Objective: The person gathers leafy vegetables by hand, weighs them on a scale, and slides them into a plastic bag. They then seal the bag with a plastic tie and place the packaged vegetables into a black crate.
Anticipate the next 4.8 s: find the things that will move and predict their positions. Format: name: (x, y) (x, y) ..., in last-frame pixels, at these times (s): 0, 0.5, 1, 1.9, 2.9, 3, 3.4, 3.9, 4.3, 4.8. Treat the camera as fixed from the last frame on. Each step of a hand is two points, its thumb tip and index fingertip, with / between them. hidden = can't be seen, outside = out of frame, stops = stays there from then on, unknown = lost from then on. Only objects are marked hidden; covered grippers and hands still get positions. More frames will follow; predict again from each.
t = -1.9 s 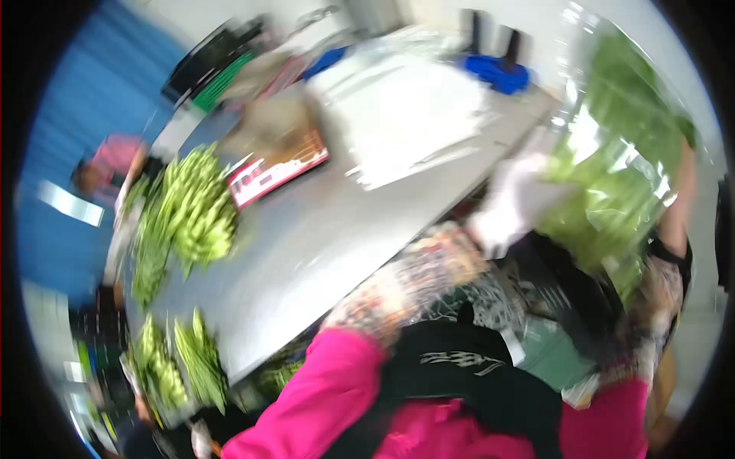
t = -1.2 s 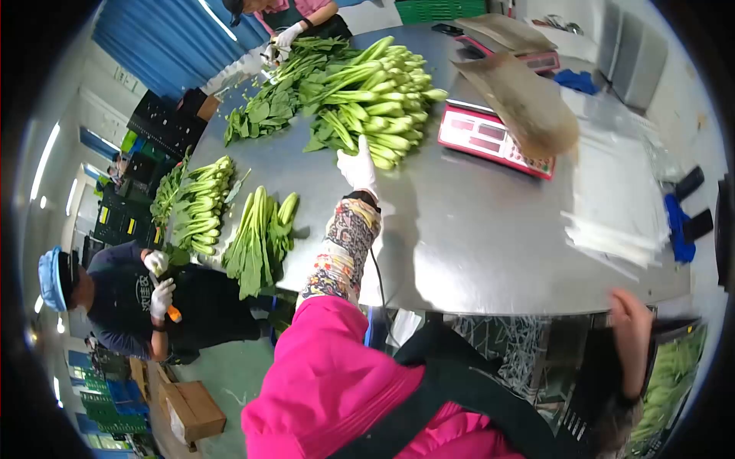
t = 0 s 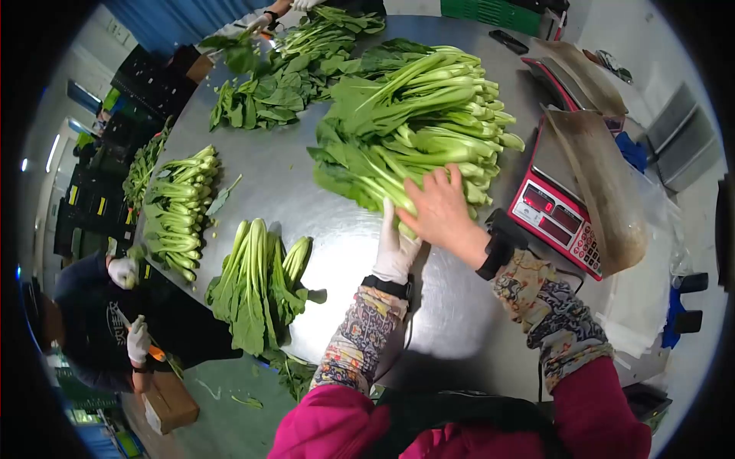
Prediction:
brown flexible tray sheet: (597, 189) (597, 189) (597, 189) (587, 214) (531, 347) (529, 353) (526, 354) (585, 411) (601, 407) (617, 385)
bunch of leafy greens: (379, 184) (455, 195) (619, 189) (585, 192) (519, 340) (523, 342) (520, 358) (597, 398) (609, 396) (616, 375)
clear plastic bag: hidden hidden hidden hidden hidden hidden hidden (662, 307) (659, 297) (664, 325)
left hand: (385, 201)/(414, 193) (503, 264)/(498, 234) (577, 210)/(584, 178) (552, 208)/(538, 197) (498, 315)/(497, 313) (501, 317)/(498, 317) (501, 368)/(512, 351) (629, 331)/(632, 315) (641, 305)/(640, 300) (645, 356)/(645, 353)
right hand: (404, 208)/(412, 180) (523, 285)/(534, 238) (640, 212)/(643, 199) (624, 212)/(620, 203) (501, 398)/(497, 395) (511, 405)/(505, 395) (518, 380)/(511, 366) (570, 430)/(587, 422) (587, 430)/(604, 422) (607, 404)/(620, 395)

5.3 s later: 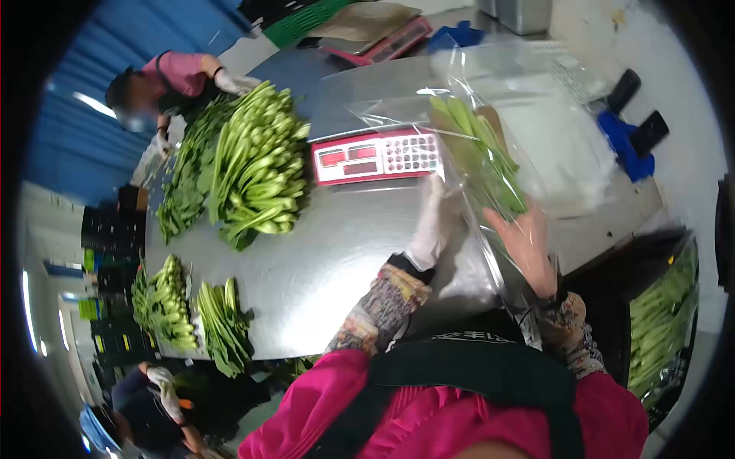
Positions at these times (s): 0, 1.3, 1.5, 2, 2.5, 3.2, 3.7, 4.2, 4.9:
brown flexible tray sheet: (482, 166) (438, 91) (394, 88) (356, 54) (370, 101) hidden hidden hidden (362, 114)
bunch of leafy greens: (482, 155) (389, 86) (394, 128) (403, 233) (381, 250) (381, 250) (381, 250) (379, 267) (378, 281)
clear plastic bag: (477, 155) (220, 189) (145, 294) (186, 320) (346, 319) (388, 373) (395, 338) (378, 332) (366, 308)
thin white sealing strip: hidden hidden hidden hidden hidden (471, 360) (535, 374) hidden hidden
left hand: (434, 175)/(434, 158) (330, 114)/(332, 99) (251, 176)/(243, 157) (282, 210)/(297, 185) (373, 372)/(397, 355) (404, 380)/(412, 382) (371, 394)/(375, 392) (363, 359)/(367, 350) (340, 350)/(332, 345)
right hand: (493, 213)/(502, 191) (443, 87)/(432, 72) (293, 131)/(313, 107) (252, 208)/(272, 185) (420, 155)/(403, 139) (424, 404)/(424, 398) (537, 373)/(534, 366) (483, 310)/(466, 304) (431, 280)/(443, 294)

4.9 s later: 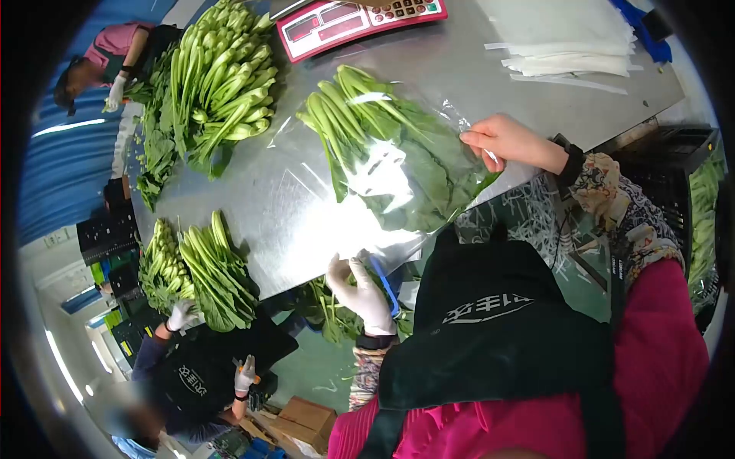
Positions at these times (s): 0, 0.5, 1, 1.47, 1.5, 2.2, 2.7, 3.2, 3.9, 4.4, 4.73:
bunch of leafy greens: (390, 149) (383, 148) (365, 145) hidden hidden (713, 233) (717, 210) stops
clear plastic bag: (385, 161) (379, 145) (380, 144) hidden hidden (717, 237) hidden hidden hidden hidden hidden
bunch of leafy greens: hidden hidden hidden hidden hidden hidden (247, 124) (235, 138) (201, 174) outside outside
left hand: (357, 257)/(345, 253) (393, 213)/(350, 194) (383, 212)/(353, 191) unknown
right hand: (463, 136)/(482, 156) (432, 123)/(422, 101) (431, 144)/(410, 130) unknown

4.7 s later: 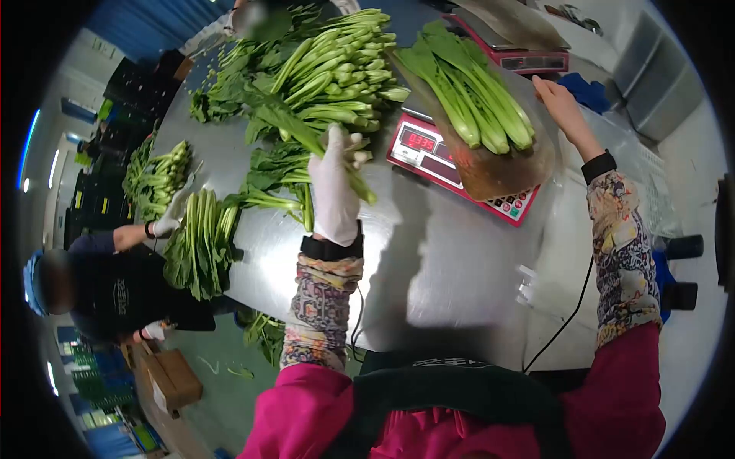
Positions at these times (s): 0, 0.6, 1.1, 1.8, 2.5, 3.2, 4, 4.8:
brown flexible tray sheet: (485, 132) (457, 143) (420, 259) (540, 379) (586, 330) (518, 326) (465, 452) (494, 280)
bunch of leafy greens: (465, 92) (453, 108) (439, 254) (544, 375) (580, 321) (513, 302) (521, 313) (515, 247)
clear plastic bag: hidden hidden hidden (615, 250) (606, 313) (515, 324) (476, 429) (492, 294)
left hand: (335, 127)/(345, 129) (360, 146)/(341, 145) (362, 247)/(374, 227) (573, 286)/(581, 270) (559, 401)/(564, 400) (493, 372)/(498, 353) (454, 436)/(496, 441) (451, 295)/(494, 247)
right hand: (529, 79)/(532, 85) (496, 127)/(495, 134) (425, 295)/(433, 269) (515, 414)/(554, 394) (556, 373)/(587, 359) (505, 358)/(541, 334) outside unknown

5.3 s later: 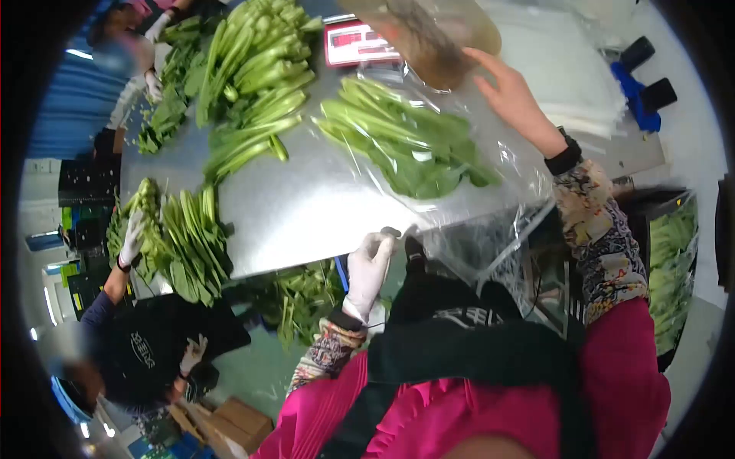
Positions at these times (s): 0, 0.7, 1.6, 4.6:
brown flexible tray sheet: (431, 32) (427, 87) (427, 87) outside
bunch of leafy greens: (404, 140) (404, 140) (403, 158) (673, 261)
clear plastic bag: (436, 172) (468, 205) (450, 231) (675, 257)
left hand: (397, 241)/(399, 239) (448, 271)/(459, 283) (393, 283)/(399, 266) (411, 22)/(406, 37)
right hand: (479, 77)/(469, 51) (483, 307)/(488, 302) (510, 215)/(498, 208) (576, 122)/(570, 112)

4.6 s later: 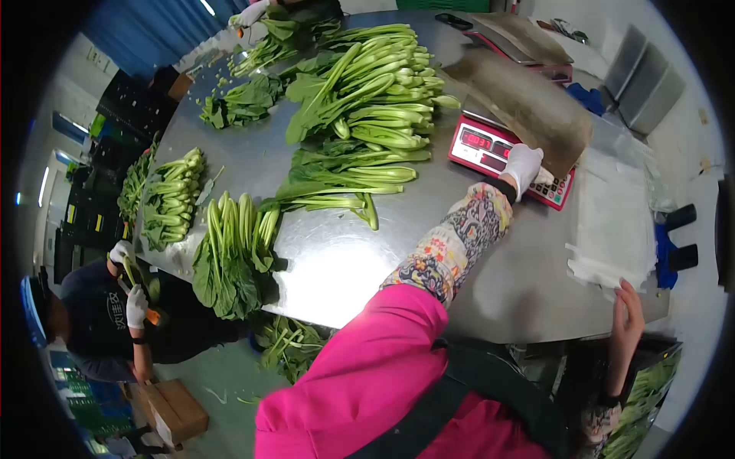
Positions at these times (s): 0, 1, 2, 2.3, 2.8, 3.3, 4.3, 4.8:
brown flexible tray sheet: (523, 103) hidden (508, 113) (510, 113) (510, 113) (510, 113) (513, 122) (479, 257)
bunch of leafy greens: hidden (369, 150) (512, 104) (514, 106) (514, 106) (514, 106) (520, 105) (483, 260)
thick leafy green stalk: hidden hidden hidden hidden (383, 146) (458, 110) (503, 105) hidden
left hand: (540, 160)/(529, 169) (387, 139)/(404, 141) (563, 151)/(559, 137) (430, 135)/(428, 123) (429, 148)/(414, 122) (464, 124)/(480, 91) (497, 100)/(495, 119) (469, 227)/(464, 218)
right hand: (622, 303)/(621, 293) (402, 154)/(407, 128) (551, 139)/(556, 109) (563, 92)/(562, 89) (543, 95)/(542, 99) (566, 106)/(563, 106) (540, 86)/(538, 100) (486, 281)/(470, 287)

